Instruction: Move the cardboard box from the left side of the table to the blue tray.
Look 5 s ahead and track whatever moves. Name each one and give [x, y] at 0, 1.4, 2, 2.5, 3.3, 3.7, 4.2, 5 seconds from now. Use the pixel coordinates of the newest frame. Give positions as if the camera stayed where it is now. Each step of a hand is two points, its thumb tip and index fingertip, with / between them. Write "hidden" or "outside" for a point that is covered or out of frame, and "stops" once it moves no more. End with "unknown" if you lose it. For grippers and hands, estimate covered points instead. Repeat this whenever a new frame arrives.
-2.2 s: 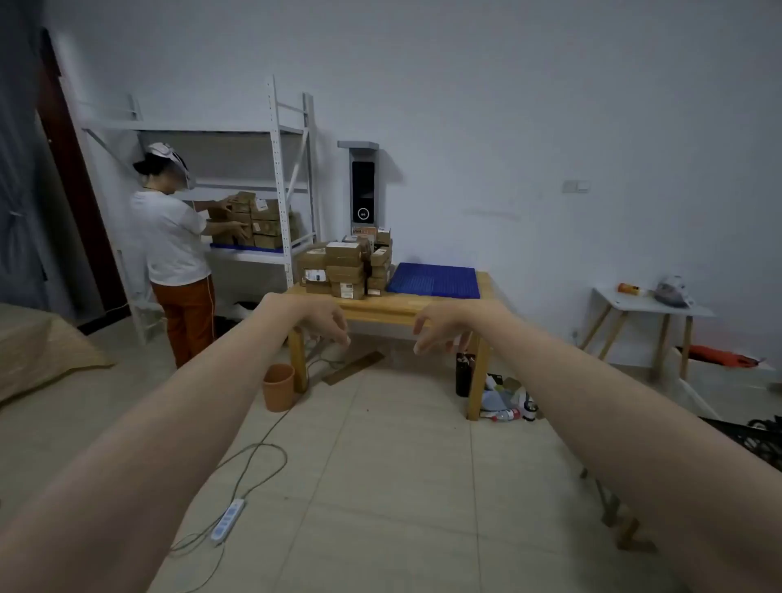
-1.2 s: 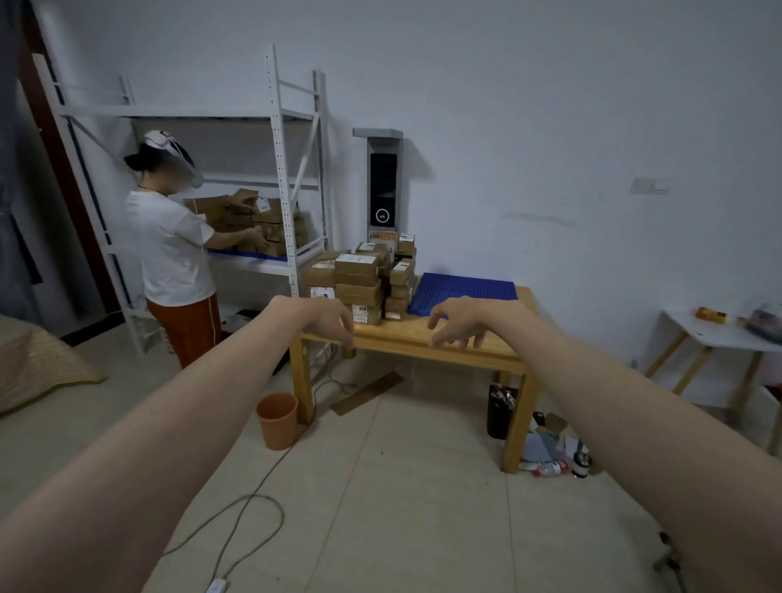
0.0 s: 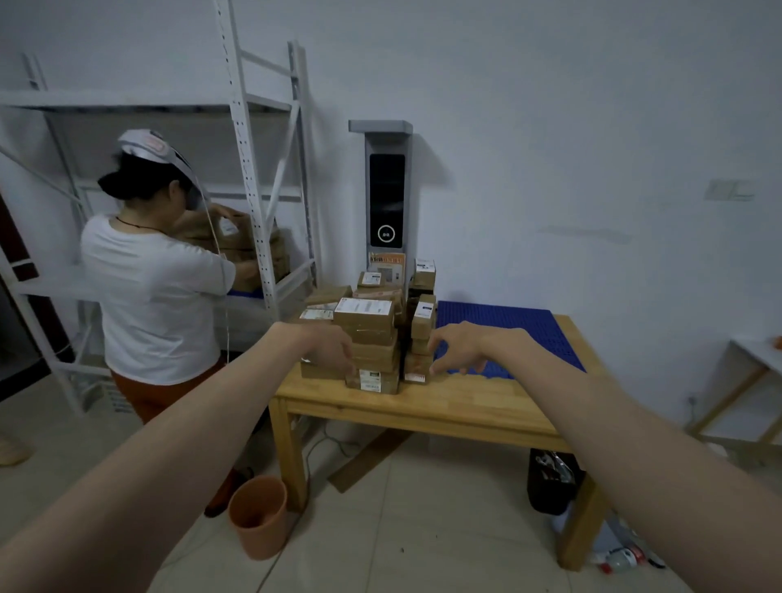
cardboard box with large white label: [364, 318] [364, 318] [365, 315] [401, 286] [559, 317] [570, 315] [557, 309] [545, 312]
left hand: [356, 370]/[353, 358] [339, 311]/[334, 294] [348, 321]/[344, 305] [378, 289]/[383, 273] [534, 319]/[537, 302] [548, 319]/[544, 302] [541, 310]/[534, 298] [531, 311]/[526, 302]
right hand: [430, 369]/[427, 346] [385, 316]/[396, 306] [381, 322]/[386, 312] [414, 299]/[426, 290] [580, 331]/[594, 320] [595, 327]/[603, 315] [579, 314]/[585, 306] [557, 315]/[566, 314]

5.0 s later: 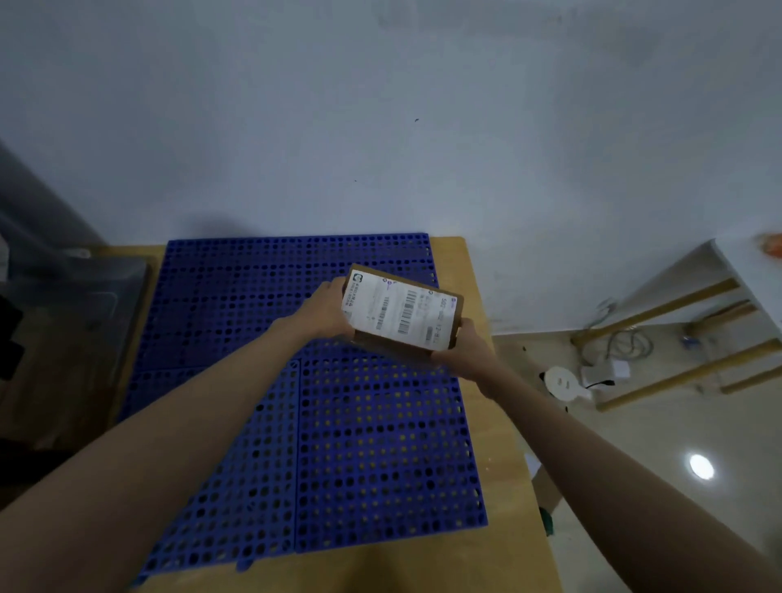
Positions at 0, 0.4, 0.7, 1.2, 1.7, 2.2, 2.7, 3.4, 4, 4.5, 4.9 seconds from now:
cardboard box with large white label: [401, 313] [404, 316] [402, 310] [403, 255] [399, 242] [400, 241] [399, 249] stops
left hand: [360, 336]/[356, 287] [360, 327]/[319, 295] [409, 354]/[378, 329] [403, 298]/[377, 243] [390, 279]/[372, 225] [390, 289]/[365, 232] [342, 343]/[338, 290] [247, 571]/[238, 492] outside outside outside
right hand: [422, 357]/[450, 325] [442, 352]/[473, 314] [437, 344]/[457, 302] [411, 295]/[436, 278] [404, 273]/[429, 259] [415, 280]/[437, 261] [412, 332]/[419, 306] [323, 549]/[319, 489] outside outside outside

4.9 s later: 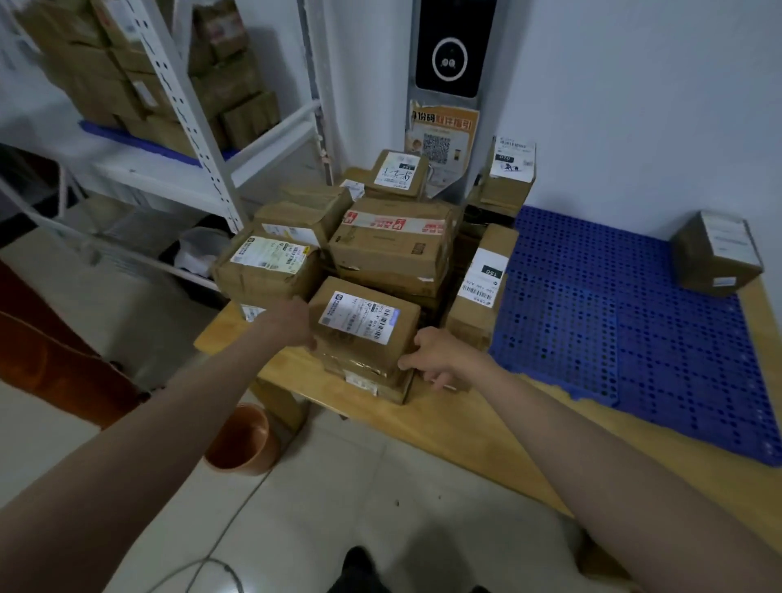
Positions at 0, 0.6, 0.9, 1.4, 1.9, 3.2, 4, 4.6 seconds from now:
cardboard box with blue-marked white label: [363, 325] [362, 327] [368, 350] [474, 442] [642, 423] [645, 296] [658, 235] [656, 232]
left hand: [318, 349]/[300, 316] [326, 358]/[297, 309] [332, 388]/[315, 341] [441, 487]/[422, 434] [607, 452]/[572, 396] [628, 294]/[611, 284] [633, 271]/[624, 247] [635, 267]/[630, 243]
right hand: [397, 363]/[413, 343] [380, 372]/[401, 346] [398, 401]/[414, 366] [532, 513]/[532, 470] [703, 498]/[709, 459] [668, 330]/[678, 334] [661, 278]/[671, 272] [652, 268]/[660, 261]

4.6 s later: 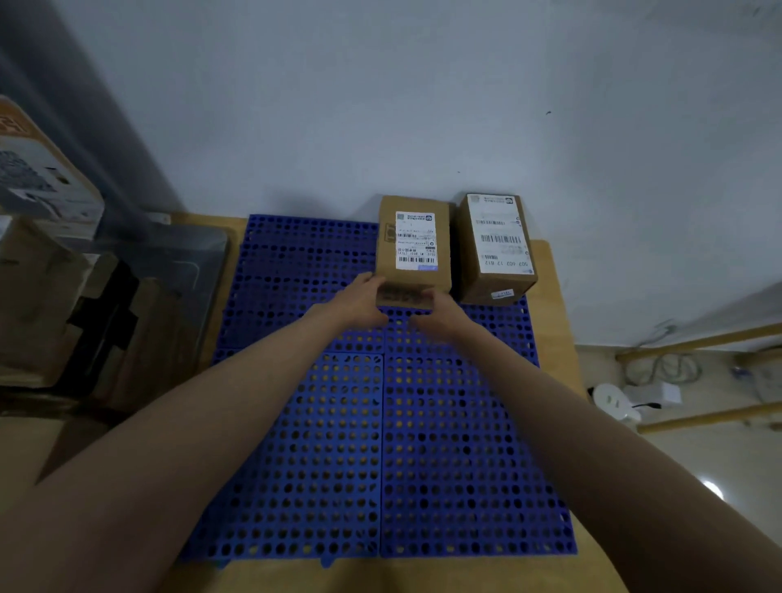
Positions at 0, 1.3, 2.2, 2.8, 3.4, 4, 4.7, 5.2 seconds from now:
left hand: [387, 319]/[381, 274] [313, 472]/[315, 389] outside outside outside outside unknown
right hand: [406, 319]/[423, 293] [397, 494]/[398, 414] outside outside outside outside unknown

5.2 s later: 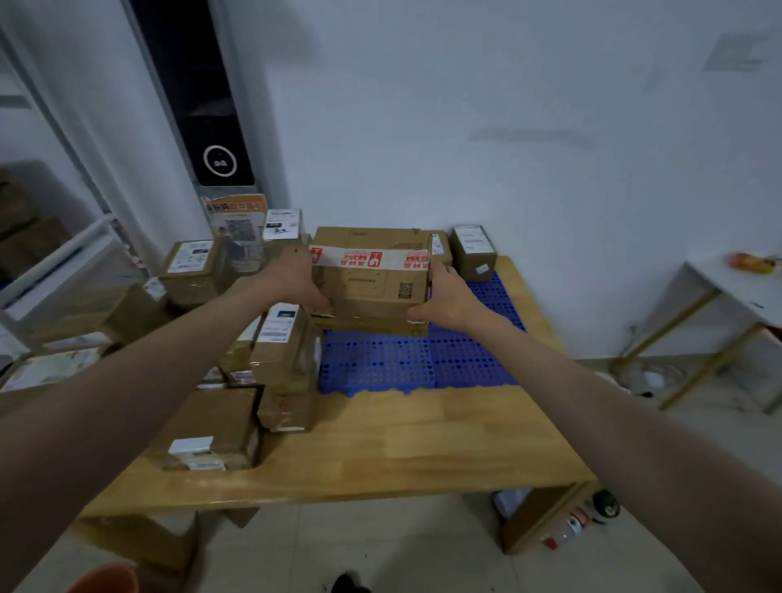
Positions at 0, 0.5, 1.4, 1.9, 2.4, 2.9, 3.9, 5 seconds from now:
cardboard box with red-and-white tape: [370, 275] [436, 295] [413, 314] [389, 288] [391, 251] stops
left hand: [332, 310]/[318, 264] [409, 311]/[392, 276] [384, 311]/[367, 289] [393, 306]/[363, 291] [384, 267]/[364, 252] [387, 274]/[372, 254] [369, 302]/[360, 286] [100, 331]/[96, 308]
right hand: [405, 311]/[419, 261] [455, 316]/[471, 283] [443, 338]/[449, 328] [410, 300]/[421, 297] [403, 276]/[408, 270] [406, 271]/[411, 269] [396, 294]/[392, 280] [170, 306]/[171, 292]

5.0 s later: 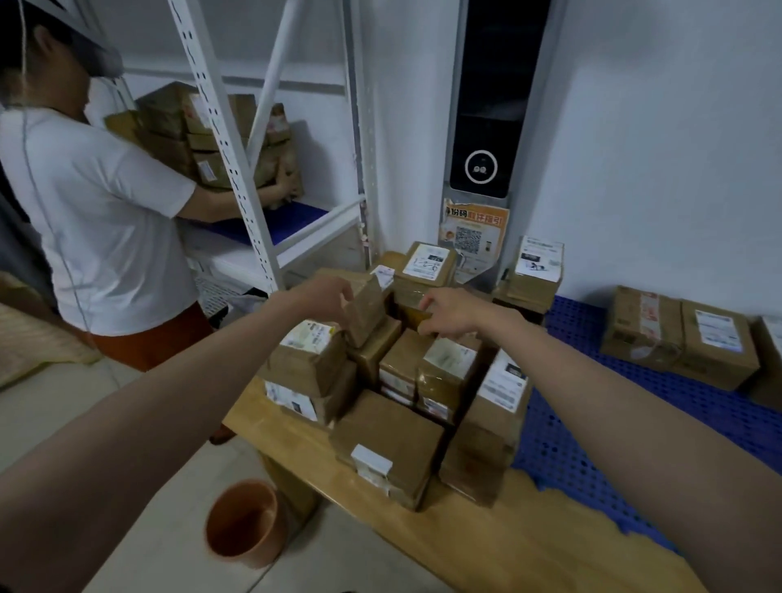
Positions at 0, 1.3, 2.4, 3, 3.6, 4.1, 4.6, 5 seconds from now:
small cardboard box with clear tape: [357, 306] [341, 288] [720, 419] [722, 493] [648, 438] [594, 352] [592, 299] [600, 288]
left hand: [348, 323]/[350, 297] [316, 300]/[324, 263] [687, 424]/[670, 344] [688, 495]/[679, 444] [652, 458]/[604, 430] [600, 379]/[557, 351] [585, 320]/[559, 295] [599, 308]/[566, 283]
right hand: [416, 326]/[417, 307] [342, 316]/[361, 295] outside [772, 550]/outside [702, 465]/[711, 447] [624, 383]/[631, 370] [600, 326]/[602, 318] [611, 320]/[607, 305]

